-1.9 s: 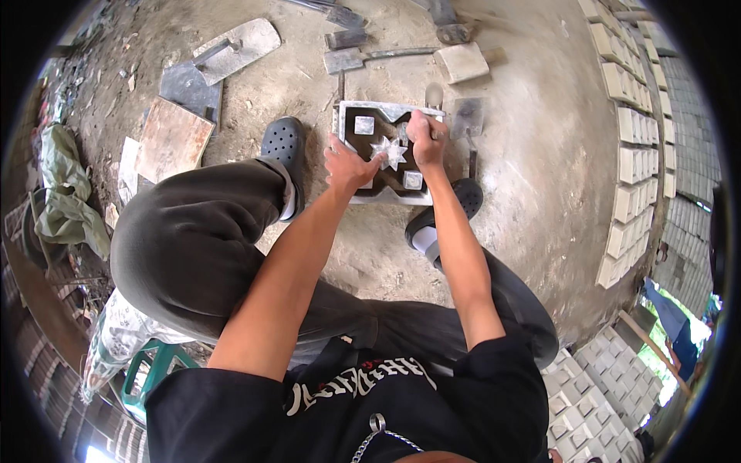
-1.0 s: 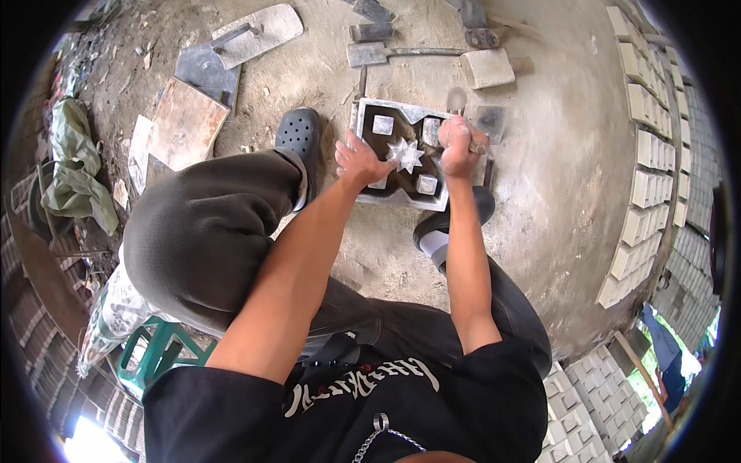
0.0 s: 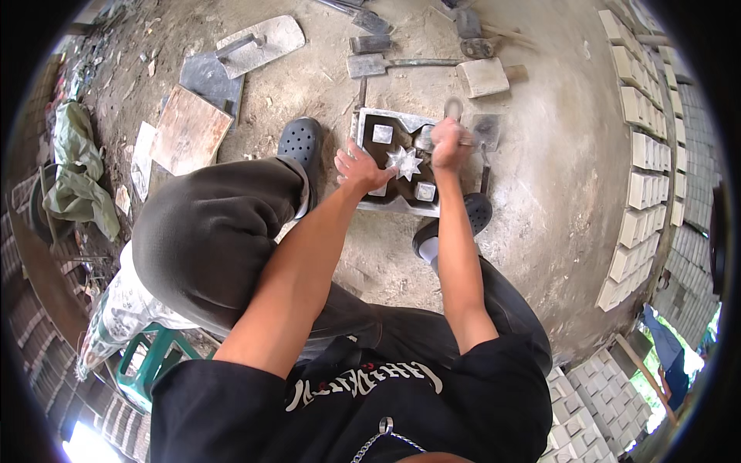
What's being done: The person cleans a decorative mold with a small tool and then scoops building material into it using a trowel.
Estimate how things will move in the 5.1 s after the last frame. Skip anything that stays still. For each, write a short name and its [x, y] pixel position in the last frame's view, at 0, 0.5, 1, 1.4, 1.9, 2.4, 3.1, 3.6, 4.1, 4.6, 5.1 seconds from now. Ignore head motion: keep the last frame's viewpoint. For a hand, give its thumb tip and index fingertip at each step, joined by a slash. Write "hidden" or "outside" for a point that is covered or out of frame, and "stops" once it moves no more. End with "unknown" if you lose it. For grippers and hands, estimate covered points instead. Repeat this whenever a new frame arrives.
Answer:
right hand: [447, 118]/[441, 135] [437, 123]/[434, 139] [438, 122]/[435, 140] [449, 119]/[439, 137] [432, 120]/[427, 136] [443, 123]/[436, 137] [442, 125]/[435, 141] [450, 125]/[440, 139] [446, 121]/[442, 139] [444, 132]/[438, 148] [437, 129]/[434, 144]

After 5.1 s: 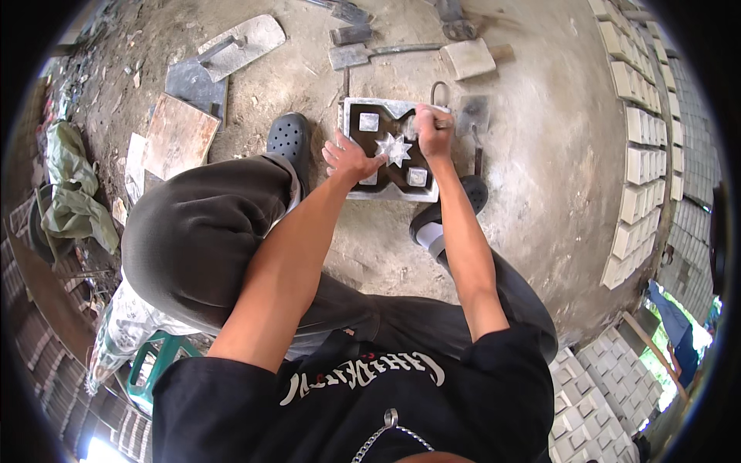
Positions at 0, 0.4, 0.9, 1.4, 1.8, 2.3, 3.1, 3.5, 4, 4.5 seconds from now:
small metal hand tool with green band: [424, 125] [435, 124] [417, 125] [422, 127] [420, 125] [456, 145] [434, 154] [434, 144] [439, 155] [440, 142]
right hand: [423, 113]/[422, 128] [432, 106]/[427, 124] [414, 110]/[417, 126] [423, 108]/[421, 126] [421, 107]/[418, 124] [469, 128]/[454, 152] [437, 137]/[433, 151] [443, 130]/[436, 147] [449, 133]/[435, 147] [481, 123]/[466, 150]

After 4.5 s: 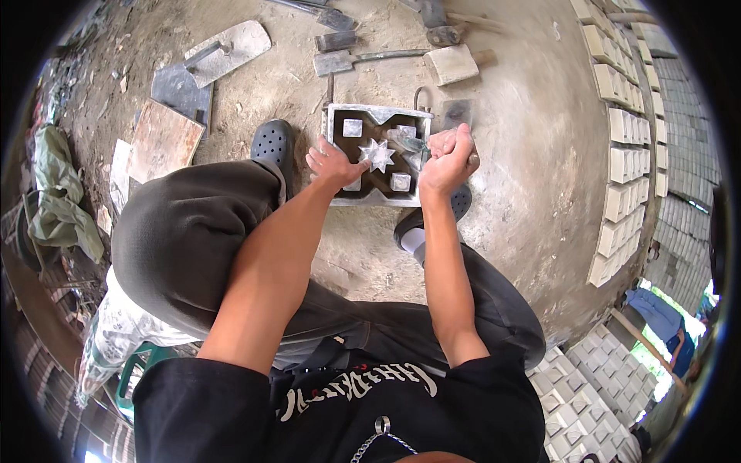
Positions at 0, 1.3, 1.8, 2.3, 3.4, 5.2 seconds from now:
small metal hand tool with green band: [424, 146] [386, 131] [384, 121] [383, 134] [401, 133] [391, 136]
right hand: [464, 127]/[449, 153] [393, 121]/[390, 139] [391, 101]/[389, 125] [389, 110]/[389, 132] [401, 122]/[394, 140] [402, 106]/[400, 131]

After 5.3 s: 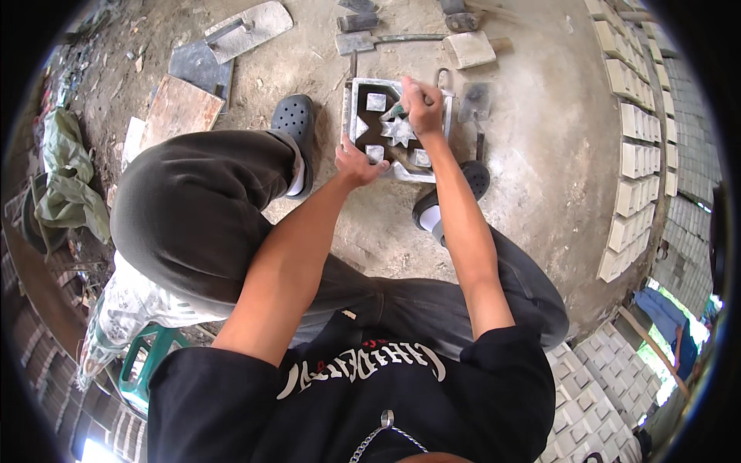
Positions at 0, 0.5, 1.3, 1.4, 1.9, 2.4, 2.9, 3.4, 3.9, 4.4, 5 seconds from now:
small metal hand tool with green band: [408, 106] [417, 100] [406, 108] [398, 109] [405, 102] [402, 100] [402, 109] [400, 102] [400, 114] [414, 112] [395, 126]
right hand: [409, 81]/[413, 104] [434, 73]/[428, 99] [421, 84]/[409, 106] [402, 80]/[398, 103] [408, 75]/[403, 98] [407, 78]/[404, 100] [415, 80]/[405, 98] [403, 83]/[401, 102] [398, 85]/[396, 101] [437, 102]/[437, 124] [390, 113]/[393, 125]

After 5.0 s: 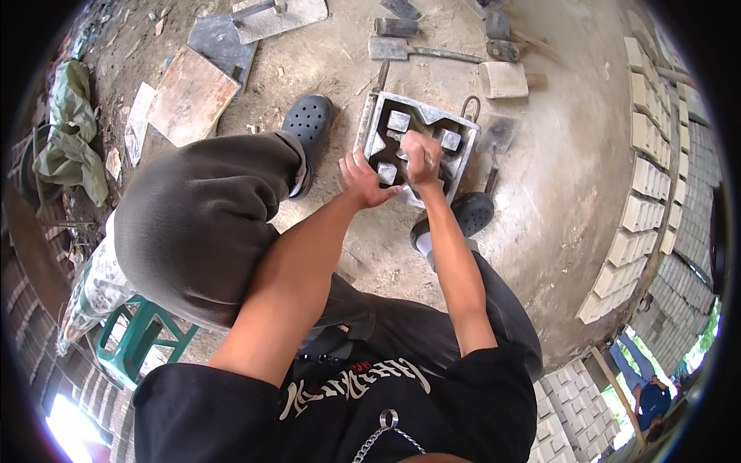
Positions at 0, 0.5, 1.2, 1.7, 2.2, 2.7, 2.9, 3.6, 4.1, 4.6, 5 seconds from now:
small metal hand tool with green band: [415, 153] [411, 142] [408, 137] [404, 142] [411, 146] [419, 150] [404, 162] [437, 176] [403, 163] [442, 168] [446, 198]
left hand: [403, 193]/[355, 150] [403, 196]/[358, 150] [401, 189]/[357, 144] [395, 187]/[355, 139] [396, 191]/[355, 141] [396, 192]/[355, 139] [395, 196]/[354, 142] [398, 197]/[358, 142] [390, 196]/[356, 141] [392, 193]/[351, 139] [386, 180]/[348, 140]
right hand: [412, 139]/[412, 150] [410, 128]/[405, 139] [415, 115]/[410, 135] [397, 128]/[394, 141] [414, 125]/[408, 138] [426, 135]/[413, 153] [412, 137]/[403, 152] [462, 153]/[451, 174] [398, 150]/[395, 159] [475, 143]/[469, 170] [469, 182]/[452, 200]

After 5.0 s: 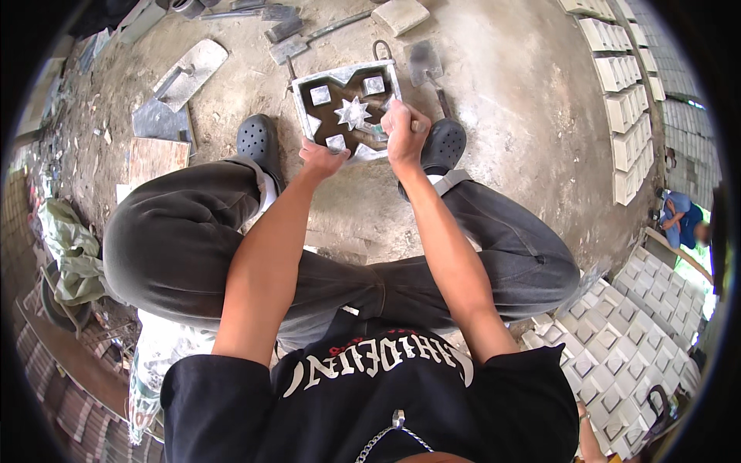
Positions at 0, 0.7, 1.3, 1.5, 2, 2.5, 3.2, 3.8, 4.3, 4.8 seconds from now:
small metal hand tool with green band: [386, 130] [372, 143] [372, 139] [369, 143] [420, 111] [398, 116] [393, 103] [391, 104] [378, 101] [377, 94]
right hand: [397, 103]/[393, 128] [377, 137]/[372, 145] [370, 132]/[373, 145] [366, 133]/[369, 144] [454, 98]/[450, 123] [403, 101]/[398, 114] [404, 82]/[395, 101] [398, 86]/[389, 104] [375, 87]/[377, 100] [390, 80]/[390, 96]

